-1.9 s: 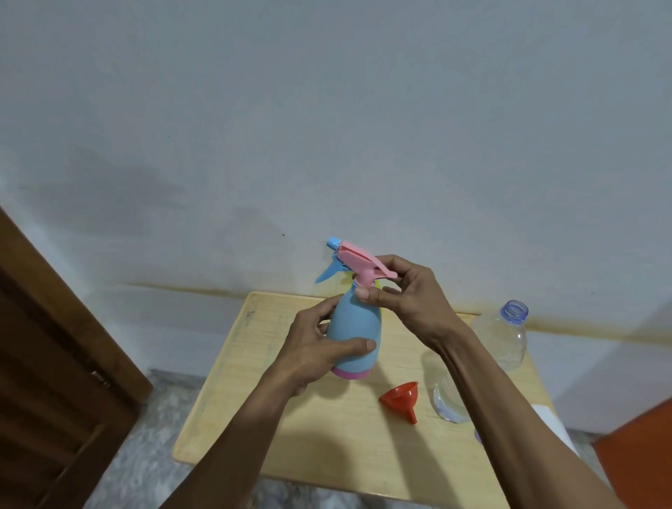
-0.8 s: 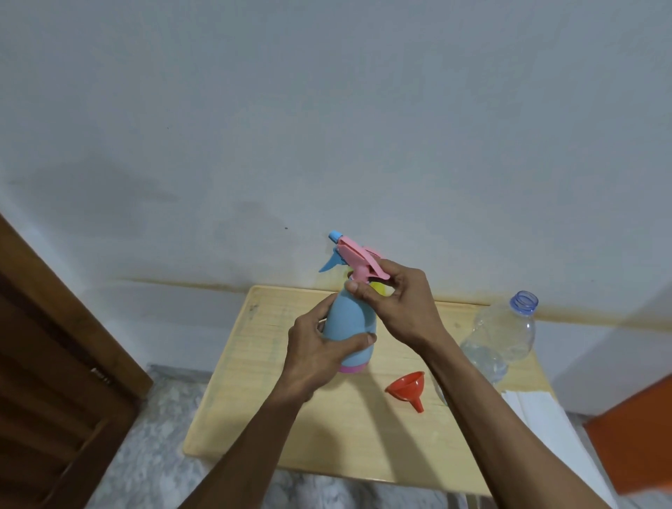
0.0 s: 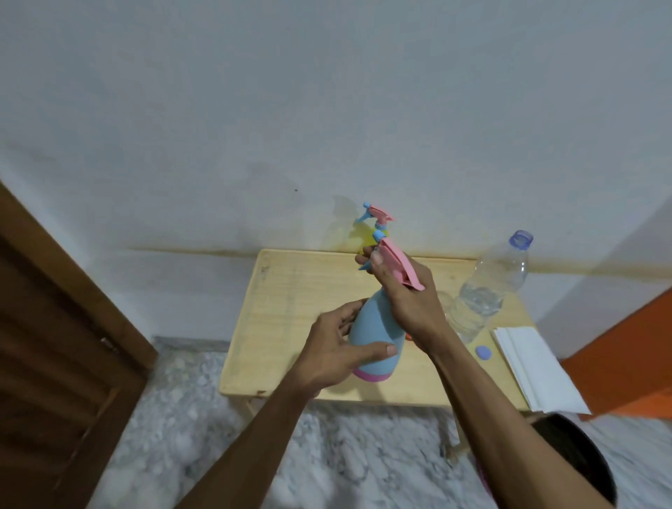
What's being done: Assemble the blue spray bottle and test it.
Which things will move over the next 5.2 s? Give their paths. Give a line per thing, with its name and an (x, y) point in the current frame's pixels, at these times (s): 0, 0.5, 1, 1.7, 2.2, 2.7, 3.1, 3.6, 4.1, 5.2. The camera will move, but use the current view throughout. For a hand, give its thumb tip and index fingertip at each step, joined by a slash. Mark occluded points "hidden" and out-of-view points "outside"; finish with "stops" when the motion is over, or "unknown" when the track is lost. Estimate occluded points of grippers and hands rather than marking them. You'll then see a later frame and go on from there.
blue spray bottle with pink trigger head: (379, 322) (443, 439) (417, 502) (405, 491) (373, 484) (386, 491) (452, 423) (424, 356) (342, 269) (315, 242)
left hand: (390, 348)/(377, 305) (378, 435)/(340, 377) (320, 436)/(293, 400) (311, 436)/(285, 397) (273, 440)/(246, 405) (290, 439)/(264, 404) (400, 431)/(376, 380) (440, 393)/(412, 336) (360, 288)/(338, 261) (325, 246)/(310, 237)
right hand: (374, 255)/(364, 252) (443, 352)/(435, 374) (410, 408)/(404, 435) (393, 397)/(399, 417) (354, 392)/(357, 415) (361, 396)/(365, 433) (449, 348)/(442, 363) (428, 295)/(416, 297) (343, 245)/(349, 239) (315, 224)/(318, 217)

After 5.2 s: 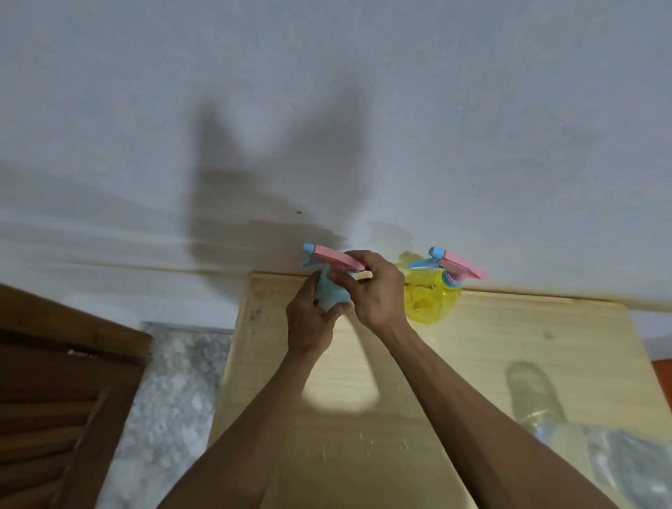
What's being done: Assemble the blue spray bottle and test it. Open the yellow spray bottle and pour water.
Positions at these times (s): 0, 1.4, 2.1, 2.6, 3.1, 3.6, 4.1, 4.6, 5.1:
yellow translucent bottle: (432, 297) (428, 296) (445, 358) (494, 439) outside outside outside outside outside
pink and blue spray head with blue collar and dip tube: (455, 265) (457, 264) (506, 300) (619, 409) outside hidden hidden hidden hidden
left hand: (350, 301)/(324, 274) (451, 311)/(430, 275) (484, 398)/(437, 321) (555, 503)/(491, 403) outside outside outside outside outside
right hand: (334, 272)/(340, 257) (444, 281)/(456, 264) (481, 322)/(494, 311) (564, 430)/(574, 402) outside outside outside outside outside

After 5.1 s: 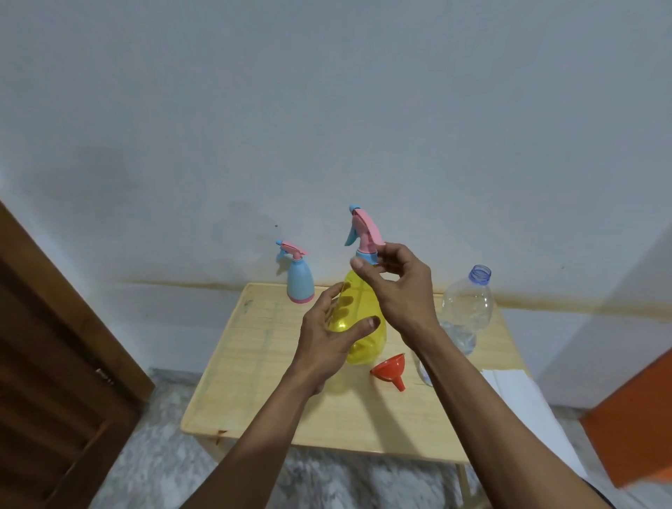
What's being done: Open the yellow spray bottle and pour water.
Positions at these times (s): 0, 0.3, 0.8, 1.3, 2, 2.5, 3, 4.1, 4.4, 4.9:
yellow translucent bottle: (357, 317) (349, 319) (330, 334) (298, 334) (308, 349) (310, 351) (310, 352) (310, 353) (310, 352) (307, 357)
pink and blue spray head with blue collar and dip tube: (365, 230) (353, 234) (367, 210) (371, 250) (341, 328) (342, 330) stops
red plastic funnel: (391, 370) (391, 370) (391, 370) (391, 370) (391, 370) (391, 370) (390, 368) (338, 303) (318, 311) (311, 327)
left hand: (378, 317)/(348, 279) (371, 318)/(339, 281) (351, 346)/(324, 310) (315, 344)/(291, 318) (319, 368)/(302, 339) stops
right hand: (357, 257)/(369, 247) (349, 260)/(364, 250) (364, 236)/(375, 226) (371, 268)/(378, 269) (347, 341)/(350, 347) (346, 342)/(351, 348) (381, 354)/(396, 340) (343, 310)/(350, 299) (322, 315)/(331, 307) (316, 335)/(323, 322)

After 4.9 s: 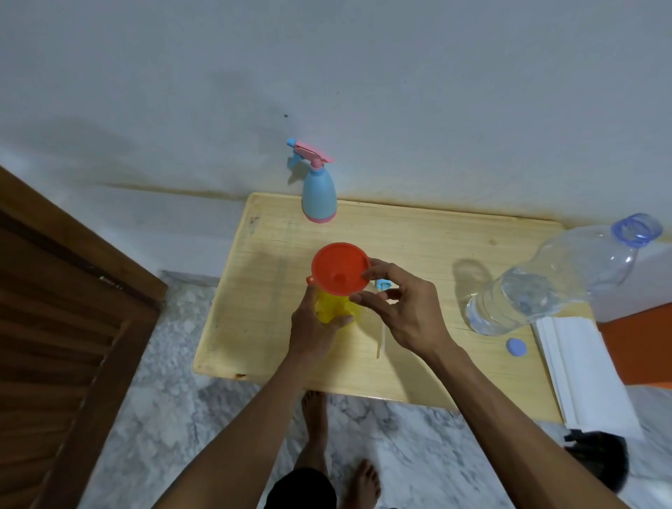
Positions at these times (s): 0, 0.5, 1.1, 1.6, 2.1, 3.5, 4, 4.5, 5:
large clear plastic water bottle: (551, 278) (551, 278) (551, 278) (548, 280) (552, 260) (475, 294) (479, 291) stops
left hand: (352, 316)/(328, 282) (357, 323)/(313, 274) (373, 301)/(318, 251) (373, 300)/(321, 254) (366, 293)/(316, 250) (369, 296)/(322, 249) stops
right hand: (354, 295)/(363, 277) (394, 286)/(413, 262) (507, 292)/(613, 294) (525, 273)/(602, 263) (551, 246)/(625, 214) (414, 281)/(396, 221) (419, 284)/(395, 231) stops

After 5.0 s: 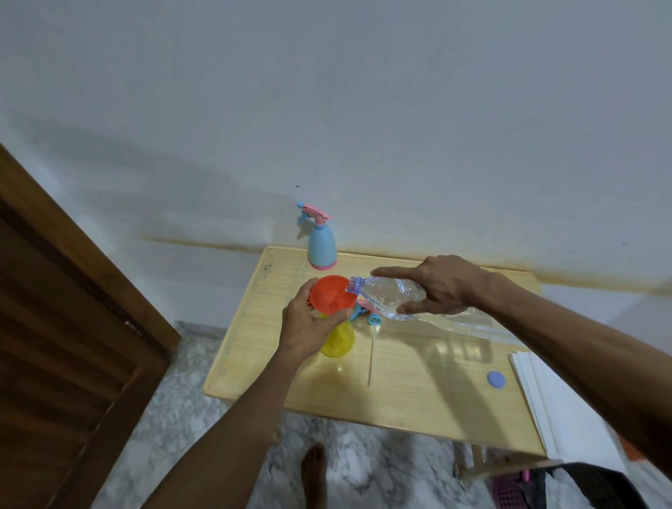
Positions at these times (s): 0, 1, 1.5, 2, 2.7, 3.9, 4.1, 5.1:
large clear plastic water bottle: (441, 306) (441, 314) (442, 308) (480, 310) (487, 313) stops
right hand: (396, 303)/(373, 265) (393, 305)/(375, 262) (420, 287)/(452, 239) (464, 291)/(511, 267) (463, 302)/(529, 276) stops

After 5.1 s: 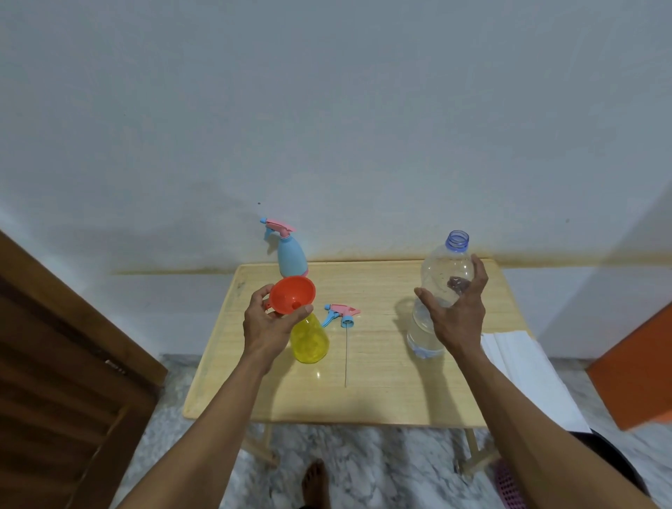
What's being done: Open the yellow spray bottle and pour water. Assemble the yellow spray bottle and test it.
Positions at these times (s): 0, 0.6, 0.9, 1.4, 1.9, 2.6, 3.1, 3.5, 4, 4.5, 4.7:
yellow translucent bottle: (308, 338) (308, 338) (308, 338) (308, 338) (308, 338) (308, 338) (308, 338) (308, 338) (307, 336) (301, 329) (304, 314)
pink and blue spray head with blue collar and dip tube: (342, 312) (342, 312) (342, 312) (342, 312) (342, 312) (342, 312) (342, 312) (343, 311) (343, 313) (340, 277) (356, 212)
red plastic funnel: (292, 296) (329, 255) (379, 299) (396, 346) (394, 347) (386, 342) stops
left hand: (313, 308)/(276, 284) (352, 271)/(309, 240) (396, 319)/(376, 284) (396, 358)/(391, 329) (396, 361)/(391, 328) (326, 311)/(311, 299) (316, 348)/(280, 320) (326, 339)/(296, 320) (325, 333)/(297, 318) (320, 335)/(294, 309) (327, 327)/(295, 299)
right hand: (417, 290)/(471, 257) (417, 290)/(470, 257) (418, 290)/(472, 257) (418, 291)/(474, 260) (417, 290)/(474, 259) (411, 306)/(437, 286) (350, 315)/(360, 310) (337, 313)/(358, 318) (339, 314)/(359, 318) (343, 281)/(350, 287) (355, 227)/(357, 229)

